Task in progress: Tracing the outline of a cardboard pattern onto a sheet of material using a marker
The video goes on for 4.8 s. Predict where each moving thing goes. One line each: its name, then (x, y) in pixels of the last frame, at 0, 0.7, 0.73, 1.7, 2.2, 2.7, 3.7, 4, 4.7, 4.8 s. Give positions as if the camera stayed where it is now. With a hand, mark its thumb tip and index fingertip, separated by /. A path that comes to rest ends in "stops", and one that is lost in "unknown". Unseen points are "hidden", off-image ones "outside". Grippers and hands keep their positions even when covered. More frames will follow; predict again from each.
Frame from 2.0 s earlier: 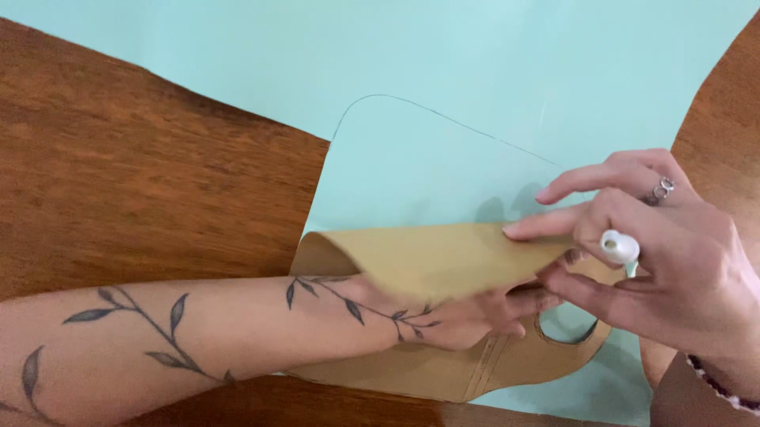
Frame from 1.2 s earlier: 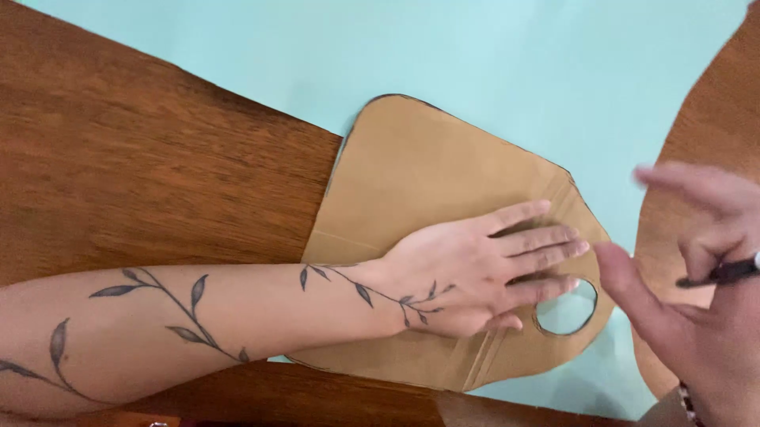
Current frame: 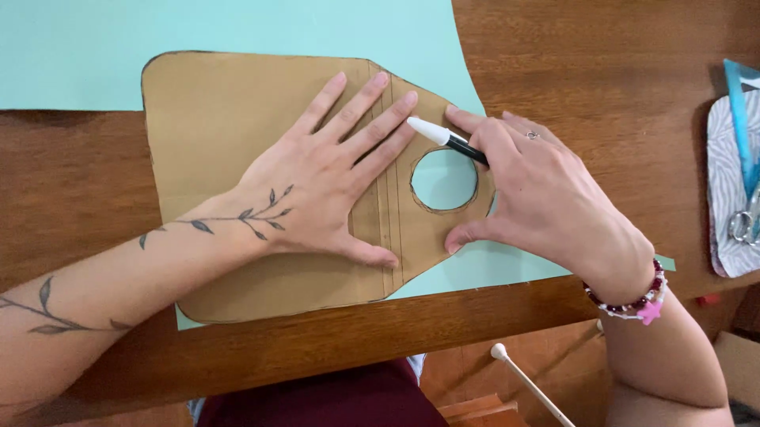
black pen with white cap: (457, 144) (450, 145) (450, 145) (457, 146) (463, 146) (554, 44) (533, 134) (619, 90) (479, 153) (476, 149)
left hand: (398, 271)/(414, 121) (435, 237)/(433, 112) (434, 236)/(438, 114) (443, 241)/(445, 110) (454, 241)/(448, 108) (450, 226)/(444, 107) (452, 222)/(422, 133) (451, 217)/(437, 129) (457, 252)/(450, 116) (458, 252)/(447, 120)
right hand: (444, 254)/(456, 120) (443, 263)/(474, 149) (443, 262)/(475, 151) (444, 257)/(460, 112) (444, 257)/(460, 115) (483, 127)/(510, 84) (464, 155)/(523, 137) (528, 126)/(596, 109) (475, 221)/(469, 122) (474, 225)/(468, 128)

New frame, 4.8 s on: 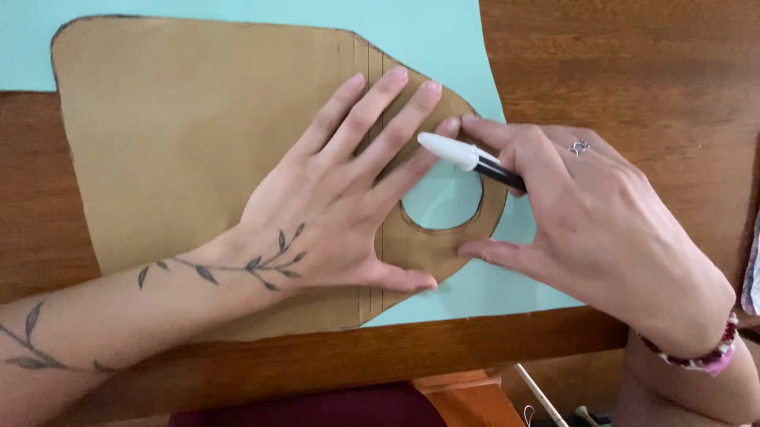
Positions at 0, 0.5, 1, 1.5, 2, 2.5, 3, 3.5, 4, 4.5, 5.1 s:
black pen with white cap: (481, 163) (478, 143) (474, 146) (521, 144) (720, 111) (626, 111) (678, 82) (630, 58) (600, 112) (611, 130) (577, 71)
left hand: (443, 288)/(447, 122) (450, 287)/(443, 136) (465, 290)/(474, 182) (460, 276)/(498, 210) (460, 260)/(492, 195) (459, 233)/(492, 175) (452, 237)/(487, 171) (447, 232)/(475, 177) (449, 226)/(468, 180) (451, 237)/(467, 153) (446, 238)/(471, 153)
right hand: (467, 254)/(473, 135) (458, 266)/(506, 173) (459, 269)/(481, 143) (475, 262)/(494, 114) (632, 107)/(671, 93) (545, 116)/(591, 90) (617, 97)/(636, 99) (557, 126)/(597, 128) (526, 161)/(581, 161) (669, 123)/(618, 114) (500, 87)/(545, 66)

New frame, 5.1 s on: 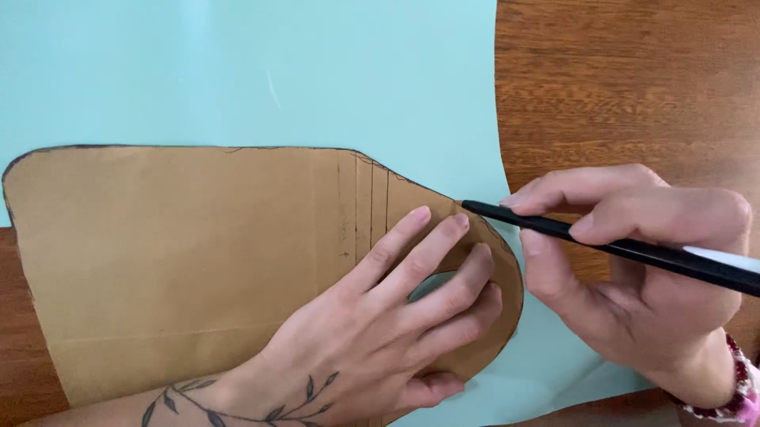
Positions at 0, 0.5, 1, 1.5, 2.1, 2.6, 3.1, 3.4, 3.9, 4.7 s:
black pen with white cap: (623, 247) (621, 247) (651, 275) (680, 323) (701, 404) outside outside outside outside outside
left hand: (463, 377)/(493, 289) (461, 375)/(499, 288) (468, 385)/(498, 300) (464, 388)/(500, 308) (464, 403)/(508, 317) (463, 414)/(507, 325) (461, 418)/(512, 339) (462, 420)/(514, 349) (462, 423)/(515, 349) (459, 426)/(509, 343)
right hand: (530, 236)/(586, 232) (532, 233)/(589, 239) (561, 258)/(617, 266) (576, 292)/(629, 300) (572, 340)/(632, 356) (573, 365)/(633, 394) (564, 397)/(620, 424) (558, 407)/outside outside outside

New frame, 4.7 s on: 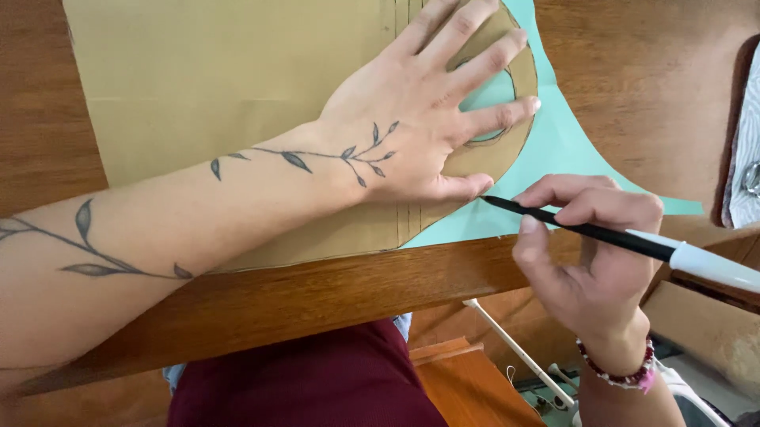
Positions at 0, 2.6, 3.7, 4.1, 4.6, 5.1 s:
black pen with white cap: (629, 240) (509, 214) (540, 275) (521, 261) (512, 266) (505, 278)
left hand: (499, 189)/(538, 108) (448, 116)/(460, 113) (390, 231)/(443, 127) stops
right hand: (526, 220)/(575, 215) (450, 232)/(459, 200) (497, 277)/(531, 243) (461, 257)/(494, 233) (450, 261)/(482, 238) (437, 275)/(467, 250)

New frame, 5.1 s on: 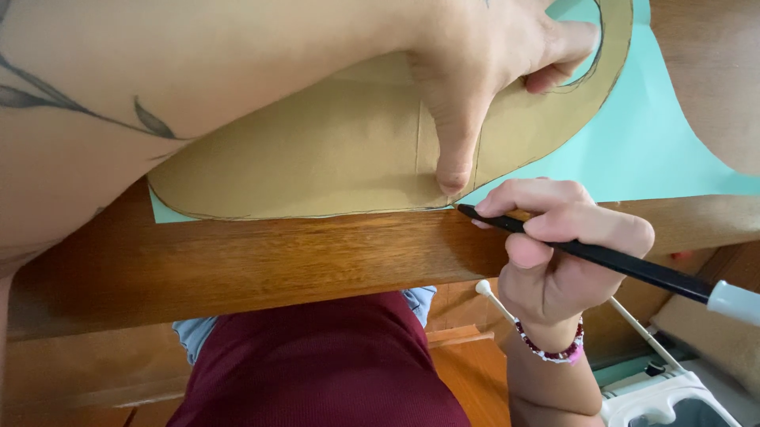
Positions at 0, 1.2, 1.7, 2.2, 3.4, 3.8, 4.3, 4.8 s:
black pen with white cap: (617, 261) (708, 9) outside outside outside outside outside outside
left hand: (447, 199)/(522, 80) (441, 195)/(531, 86) (558, 158)/(582, 34) (556, 153)/outside (565, 137)/outside (562, 138)/outside (567, 141)/outside (564, 143)/outside
right hand: (528, 252)/(556, 226) (544, 147)/(649, 60) (550, 146)/(668, 71) (545, 160)/(678, 98) outside outside outside outside

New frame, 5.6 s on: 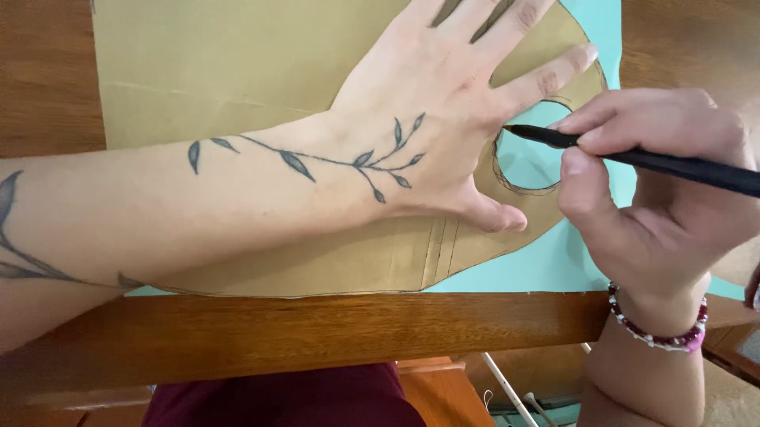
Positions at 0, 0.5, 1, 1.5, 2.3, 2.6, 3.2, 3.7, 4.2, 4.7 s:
black pen with white cap: (641, 157) (631, 185) (629, 205) (647, 208) (707, 103) (695, 89) (731, 114) (737, 126) (721, 121) (705, 119)
left hand: (523, 223)/(591, 50) (524, 225)/(588, 50) (527, 231)/(586, 50) (524, 226)/(591, 49) (523, 226)/(607, 67) (541, 205)/(596, 72) (547, 208)/(597, 89) (541, 212)/(601, 89) (543, 205)/(593, 85) (541, 207)/(581, 90)
right hand: (572, 141)/(604, 139) (562, 168)/(582, 169) (569, 204)/(583, 199) (592, 207)/(611, 206) (544, 206)/(656, 142) (548, 208)/(629, 120) (560, 212)/(703, 162) (679, 107)/(718, 106) (655, 104)/(695, 103) (646, 106)/(687, 106)

